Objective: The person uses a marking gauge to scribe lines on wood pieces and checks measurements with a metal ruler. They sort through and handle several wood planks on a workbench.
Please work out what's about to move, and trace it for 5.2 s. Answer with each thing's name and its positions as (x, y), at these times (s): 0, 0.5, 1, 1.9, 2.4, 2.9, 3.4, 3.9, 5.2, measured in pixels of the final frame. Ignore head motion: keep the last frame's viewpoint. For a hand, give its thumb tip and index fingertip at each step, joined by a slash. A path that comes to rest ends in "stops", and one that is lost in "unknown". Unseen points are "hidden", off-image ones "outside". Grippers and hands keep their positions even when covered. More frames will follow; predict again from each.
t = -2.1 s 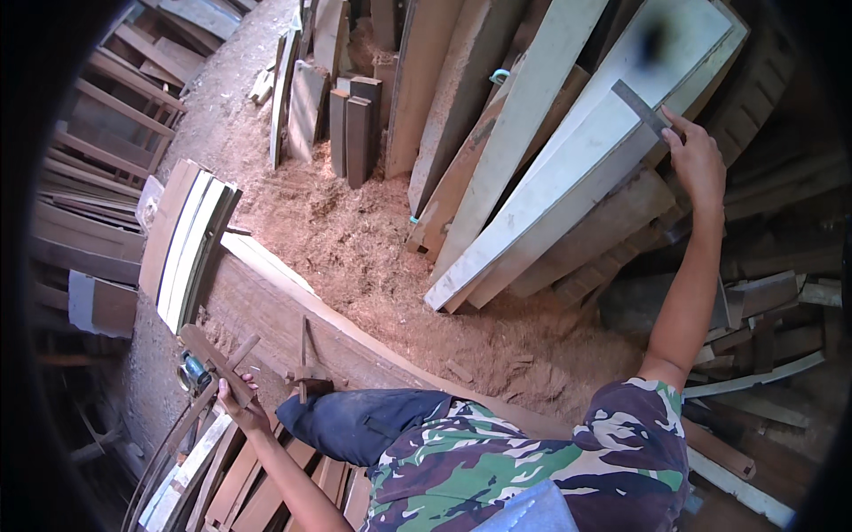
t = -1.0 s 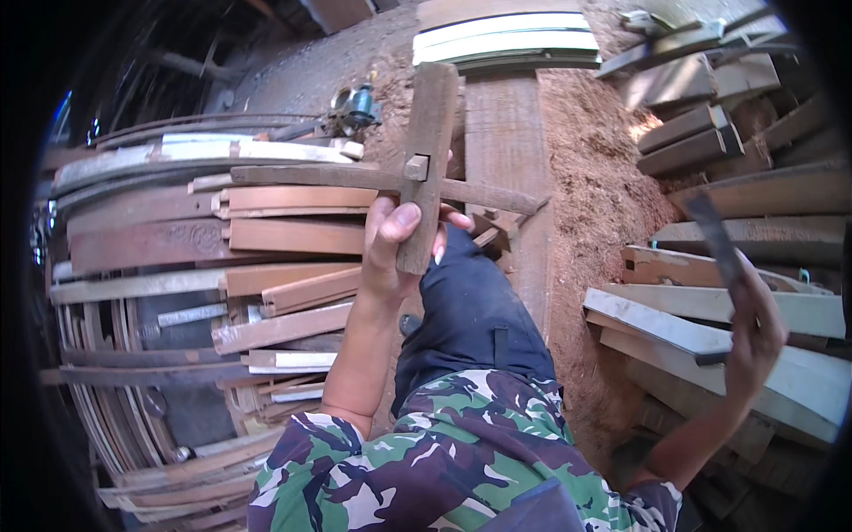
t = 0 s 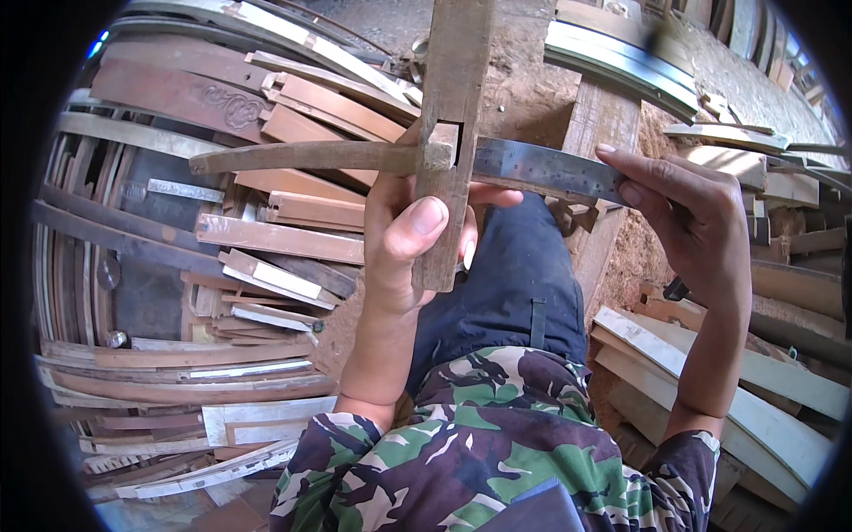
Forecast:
metal try square ruler with black handle: (596, 180) (627, 180) (673, 183) (709, 180) (699, 256) (694, 246) (695, 142) (677, 136) (689, 143)
wooden marking gauge with long beam: (449, 149) (526, 126) (622, 111) (694, 87) (645, 79) (649, 67) hidden hidden hidden
left hand: (427, 195)/(450, 114) (498, 170)/(507, 109) (582, 145)/(583, 113) (571, 124)/(590, 121) (579, 119)/(584, 122) (591, 114)/(596, 123) (591, 85)/(593, 86) (544, 93)/(555, 83) (586, 132)/(521, 78)
right hand: (630, 187)/(605, 151) (658, 192)/(639, 158) (692, 195)/(684, 159) (717, 199)/(715, 171) (704, 262)/(700, 251) (701, 251)/(699, 238) (713, 155)/(706, 117) (701, 150)/(686, 109) (711, 159)/(704, 125)

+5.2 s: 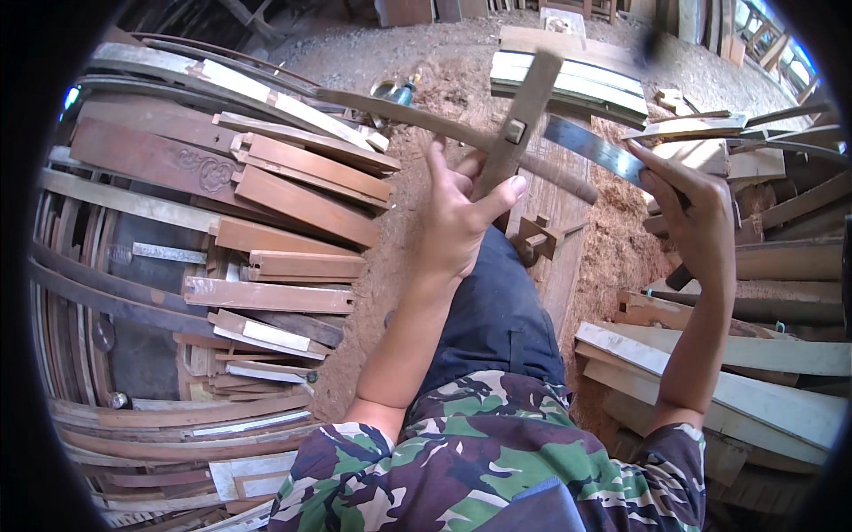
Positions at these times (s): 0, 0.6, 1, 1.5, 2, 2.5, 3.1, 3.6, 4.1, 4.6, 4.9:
metal try square ruler with black handle: (623, 164) (632, 283) (631, 279) (634, 267) (637, 253) (627, 215) (624, 220) (637, 265) (614, 256) (533, 260) (497, 262)
wooden marking gauge with long beam: (514, 137) (560, 132) (567, 123) (534, 113) (431, 168) (319, 355) (323, 368) (327, 384) stops
wooden marking gauge with short beam and long wedge: (537, 238) (537, 238) (537, 238) (537, 238) (537, 238) (537, 238) (537, 238) (546, 242) (522, 203) (444, 229) (397, 262)
left hand: (517, 178)/(456, 131) (540, 174)/(524, 160) (531, 176)/(517, 163) (539, 157)/(521, 155) (512, 169)/(499, 177) (338, 355)/(327, 354) (387, 312)/(380, 308) (554, 254)/(567, 215) (498, 204)/(523, 190) (432, 270)/(425, 208) (401, 317)/(382, 235)
right hand: (647, 175)/(636, 142) (638, 287)/(639, 275) (639, 285)/(638, 273) (644, 273)/(643, 261) (644, 257)/(642, 246) (632, 220)/(637, 212) (632, 228)/(631, 223) (641, 275)/(641, 267) (619, 263)/(615, 257) (545, 264)/(538, 241) (519, 263)/(501, 237)

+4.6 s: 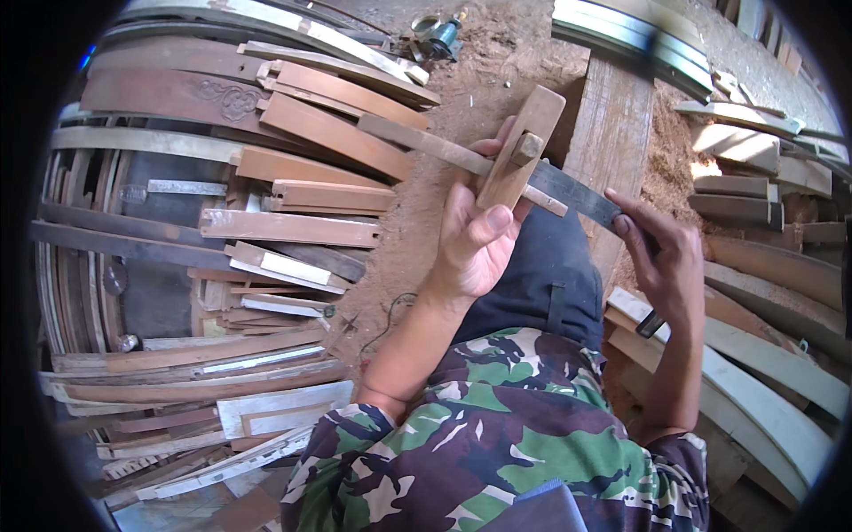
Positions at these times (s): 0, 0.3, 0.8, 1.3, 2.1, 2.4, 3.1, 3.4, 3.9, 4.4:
metal try square ruler with black handle: (606, 213) (573, 206) (550, 218) (526, 218) (552, 207) (694, 211) (721, 257) (716, 200) (702, 182) (700, 183)
wooden marking gauge with short beam and long wedge: (519, 157) (461, 188) (427, 228) (398, 236) (441, 202) (580, 143) (666, 149) (675, 133) (653, 120) (651, 123)
left hand: (502, 203)/(492, 132) (461, 256)/(438, 156) (447, 313)/(386, 195) (425, 312)/(362, 207) (447, 252)/(415, 177) (600, 169)/(573, 133) (667, 163)/(646, 147) (656, 130)/(655, 110) (634, 117)/(625, 98) (633, 119)/(622, 98)
right hand: (618, 219)/(614, 193) (596, 212)/(581, 179) (579, 217)/(545, 183) (564, 215)/(525, 184) (580, 206)/(561, 181) (704, 218)/(704, 200) (730, 269)/(730, 254) (728, 209)/(727, 178) (716, 194)/(712, 160) (714, 196)/(709, 164)

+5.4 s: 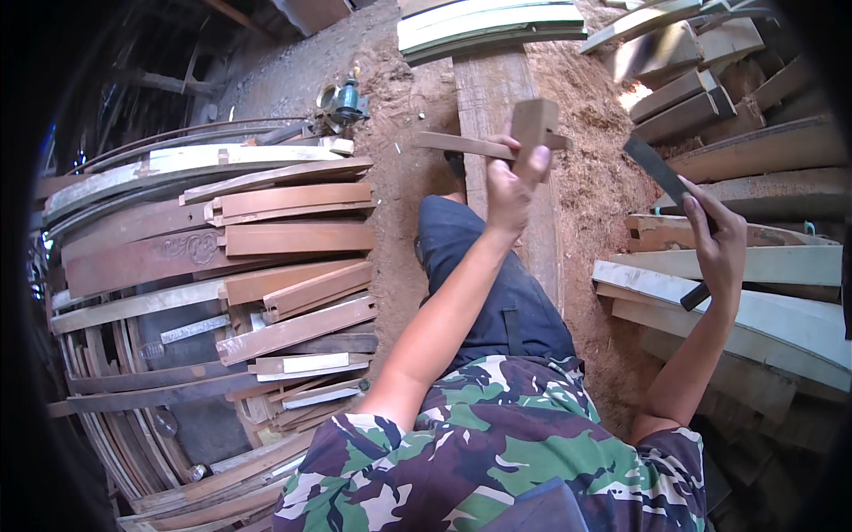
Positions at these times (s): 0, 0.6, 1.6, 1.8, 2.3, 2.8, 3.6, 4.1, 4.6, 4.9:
metal try square ruler with black handle: (676, 189) (590, 159) (653, 140) (680, 167) (679, 192) (580, 159) (535, 167) (449, 202) (417, 232) (412, 235)
wooden marking gauge with short beam and long wedge: (531, 141) (467, 150) (519, 127) (545, 166) (524, 143) (453, 149) (385, 196) (313, 262) (295, 294) (291, 296)
left hand: (543, 151)/(523, 141) (442, 164)/(436, 140) (534, 158)/(492, 137) (567, 175)/(541, 157) (526, 150)/(517, 137) (426, 161)/(430, 135) (363, 220)/(359, 177) (296, 293)/(290, 255) (281, 326)/(277, 283) (278, 328)/(275, 284)
right hand: (690, 197)/(686, 175) (611, 162)/(593, 132) (669, 153)/(660, 121) (700, 188)/(698, 163) (693, 199)/(690, 173) (605, 161)/(587, 133) (581, 167)/(544, 136) (488, 192)/(448, 168) (450, 220)/(407, 203) (443, 223)/(400, 207)

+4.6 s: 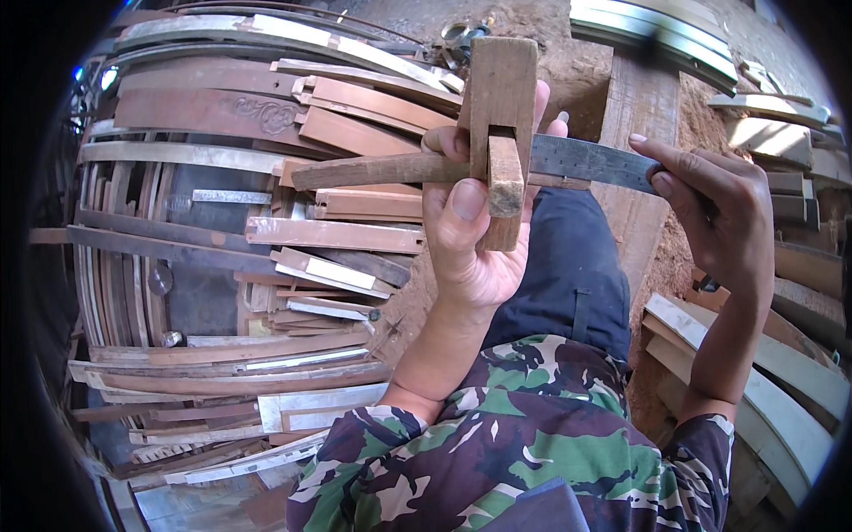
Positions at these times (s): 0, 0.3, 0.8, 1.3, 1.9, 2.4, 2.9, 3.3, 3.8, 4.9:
metal try square ruler with black handle: (626, 169) (617, 169) (619, 168) (660, 173) (695, 238) (696, 243) (722, 254) (722, 236) (545, 157) hidden
wooden marking gauge with short beam and long wedge: (502, 152) (496, 153) (501, 153) (560, 133) (633, 205) (621, 193) (662, 187) (650, 162) (443, 303) (464, 335)
left hand: (471, 176)/(468, 133) (462, 178)/(459, 134) (474, 168)/(478, 112) (565, 143)/(566, 96) (644, 195)/(604, 154) (645, 200)/(633, 184) (672, 192)/(665, 177) (664, 176)/(643, 164) (432, 308)/(441, 310) (449, 340)/(457, 344)
right hand: (657, 175)/(636, 138) (649, 175)/(625, 138) (649, 176)/(629, 139) (683, 182)/(674, 154) (701, 242)/(698, 244) (703, 248)/(700, 247) (728, 261)/(724, 262) (726, 246)/(723, 250) (558, 142)/(573, 143) (363, 274)/(355, 262)

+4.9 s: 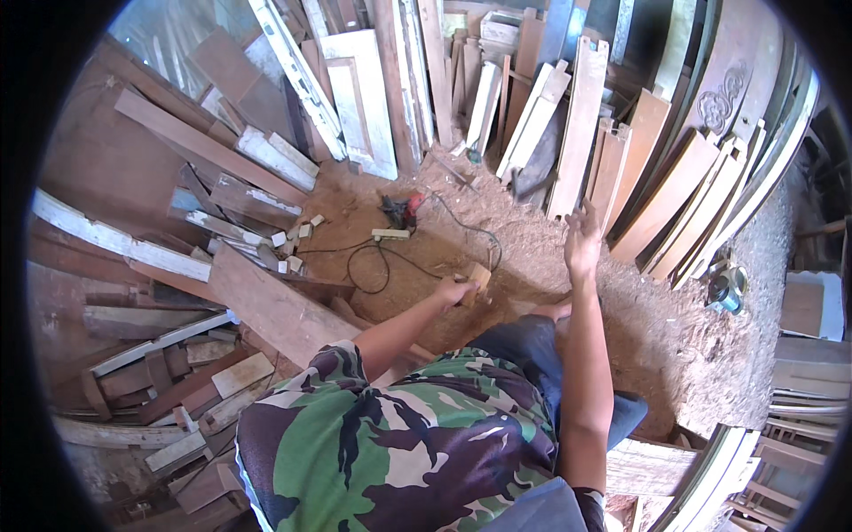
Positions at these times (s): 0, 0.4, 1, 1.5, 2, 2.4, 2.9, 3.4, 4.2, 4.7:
wooden marking gauge with short beam and long wedge: (474, 283) (444, 309) (451, 248) (459, 222) (467, 194) (467, 194) (467, 194) (467, 194) hidden hidden
left hand: (479, 282)/(471, 284) (462, 304)/(455, 306) (475, 260)/(469, 261) (490, 243)/(487, 245) (473, 313)/(470, 308) (484, 293)/(481, 292) (524, 305)/(518, 304) (516, 297)/(510, 296) (592, 288)/(589, 282) (621, 471)/(646, 462)
right hand: (576, 217)/(584, 202) (626, 343)/(629, 331) (625, 481)/(631, 474) (625, 470)/(629, 460) (616, 441)/(625, 436) (588, 419)/(618, 418) (566, 429)/(597, 437) (572, 433)/(599, 440) (573, 435)/(600, 438) (570, 445)/(590, 450)

